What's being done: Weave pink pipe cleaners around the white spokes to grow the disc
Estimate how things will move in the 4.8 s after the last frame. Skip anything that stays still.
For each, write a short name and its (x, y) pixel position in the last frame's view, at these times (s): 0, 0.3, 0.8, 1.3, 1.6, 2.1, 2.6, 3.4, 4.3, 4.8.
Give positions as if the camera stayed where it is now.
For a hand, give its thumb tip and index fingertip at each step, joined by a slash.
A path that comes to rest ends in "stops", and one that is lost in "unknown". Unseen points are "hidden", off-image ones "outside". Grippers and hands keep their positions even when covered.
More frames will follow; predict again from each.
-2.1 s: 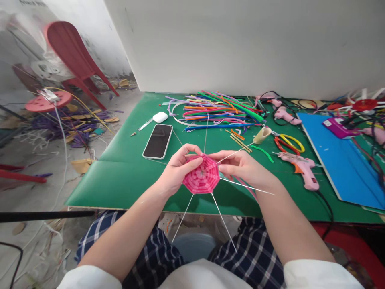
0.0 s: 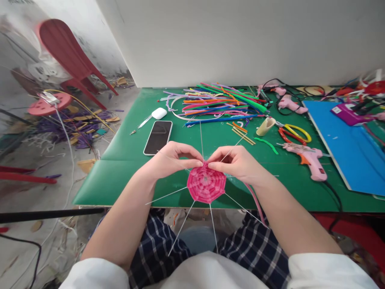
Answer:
pink woven disc with white spokes: (206, 181) (206, 182) (206, 185) (205, 188) (205, 186) (207, 185) (206, 184) (203, 183) (204, 187) (208, 172)
left hand: (202, 164)/(203, 164) (203, 165)/(204, 165) (204, 168)/(204, 169) (201, 175)/(204, 173) (201, 174)/(203, 172) (201, 170)/(203, 172) (201, 170)/(203, 171) (201, 172)/(202, 180) (199, 174)/(194, 185) (186, 172)/(210, 153)
right hand: (208, 166)/(207, 166) (208, 167)/(207, 166) (206, 169)/(206, 169) (205, 172)/(205, 172) (205, 171)/(205, 172) (207, 171)/(207, 172) (205, 170)/(206, 172) (202, 171)/(206, 172) (203, 172)/(206, 173) (210, 160)/(213, 159)

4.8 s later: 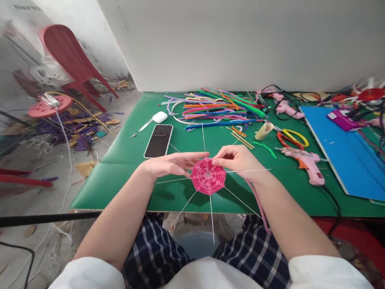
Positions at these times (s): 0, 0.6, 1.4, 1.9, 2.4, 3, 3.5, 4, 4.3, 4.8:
pink woven disc with white spokes: (208, 176) (207, 175) (206, 176) (204, 174) (201, 170) (199, 168) (201, 171) (202, 173) (201, 173) (202, 177)
long pink pipe cleaner: (255, 194) (254, 193) (253, 194) (250, 183) (250, 177) (280, 180) (299, 136) (299, 163) (299, 167) (250, 212)
left hand: (187, 176)/(210, 157) (210, 161)/(206, 162) (210, 161)/(211, 168) (209, 163)/(212, 166) (206, 157)/(208, 161) (205, 156)/(207, 161) (207, 159)/(208, 162) (207, 160)/(209, 164) (206, 160)/(209, 164) (207, 165)/(210, 168)
right hand: (211, 164)/(214, 163) (209, 164)/(212, 163) (210, 164)/(211, 162) (211, 162)/(216, 163) (221, 162)/(215, 155) (215, 157)/(212, 153) (214, 153)/(212, 153) (212, 159)/(218, 155) (212, 160)/(218, 156) (210, 166)/(212, 162)

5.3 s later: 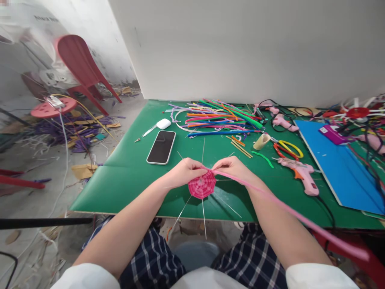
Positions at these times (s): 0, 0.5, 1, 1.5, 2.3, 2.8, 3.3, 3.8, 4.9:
pink woven disc with white spokes: (202, 184) (203, 185) (203, 183) (203, 184) (204, 186) (204, 187) (203, 185) (206, 190) (215, 196)
long pink pipe cleaner: (283, 206) (221, 225) (147, 197) (148, 183) (149, 149) (171, 128) (197, 145) (178, 127) (226, 181)
left hand: (208, 172)/(209, 176) (208, 173)/(210, 177) (210, 171)/(209, 178) (210, 172)/(207, 180) (211, 173)/(209, 181) (212, 174)/(203, 183) (211, 172)/(207, 182) (212, 175)/(209, 185) (215, 186)/(226, 183)
right hand: (212, 173)/(212, 172) (211, 174)/(212, 173) (210, 171)/(211, 171) (209, 174)/(210, 172) (211, 174)/(213, 169) (213, 173)/(208, 170) (214, 170)/(206, 163) (217, 181)/(207, 167) (226, 187)/(225, 190)

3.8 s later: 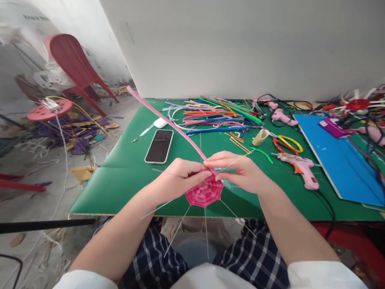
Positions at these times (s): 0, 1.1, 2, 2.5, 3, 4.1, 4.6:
pink woven disc with white spokes: (204, 189) (212, 195) (209, 193) (207, 190) (210, 184) stops
long pink pipe cleaner: (173, 125) (223, 179) (215, 174) (214, 172) (213, 166) (212, 168) (212, 169)
left hand: (209, 174)/(207, 184) (212, 184)/(223, 181) (210, 175)/(219, 178) (212, 173)/(214, 174) (208, 170)/(215, 168) (203, 171)/(215, 169) (204, 172)/(214, 171)
right hand: (215, 179)/(204, 166) (223, 185)/(222, 188) (219, 177)/(220, 179) (216, 176)/(216, 174) (220, 171)/(220, 170) (217, 171)/(219, 171) (216, 172)/(218, 172)

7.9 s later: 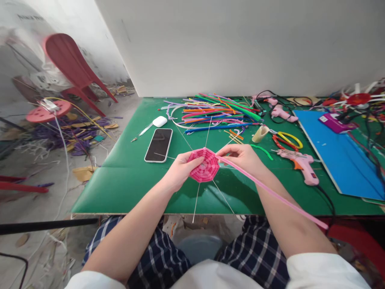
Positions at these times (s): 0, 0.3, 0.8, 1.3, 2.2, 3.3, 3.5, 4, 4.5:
pink woven disc with white spokes: (203, 165) (204, 166) (206, 168) (206, 170) (206, 170) (207, 176) (208, 180) (208, 184) (210, 188)
long pink pipe cleaner: (271, 191) (266, 190) (268, 222) (196, 201) (228, 121) (204, 139) (195, 128) (209, 118) (215, 167)
left hand: (207, 157)/(209, 154) (206, 158)/(209, 154) (208, 161)/(212, 156) (210, 161)/(213, 158) (211, 163)/(214, 159) (208, 167)/(214, 159) (208, 170)/(216, 159) (209, 171)/(214, 165) (208, 177)/(218, 169)
right hand: (217, 160)/(216, 157) (217, 161)/(217, 157) (216, 162)/(219, 159) (214, 161)/(216, 159) (219, 157)/(222, 152) (222, 167)/(213, 158) (224, 170)/(216, 169) (228, 178)/(219, 163) (230, 181)/(228, 174)

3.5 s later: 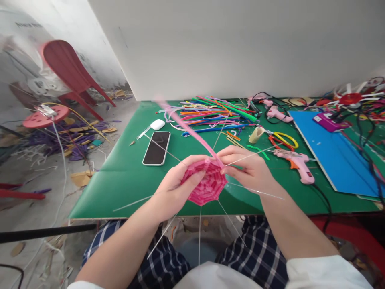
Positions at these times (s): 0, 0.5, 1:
long pink pipe cleaner: (189, 131) (203, 122) (209, 168)
left hand: (203, 172)/(211, 161) (204, 173)/(210, 166) (203, 178)/(213, 170)
right hand: (219, 171)/(212, 170) (223, 179)/(214, 164) (224, 182)/(222, 175)

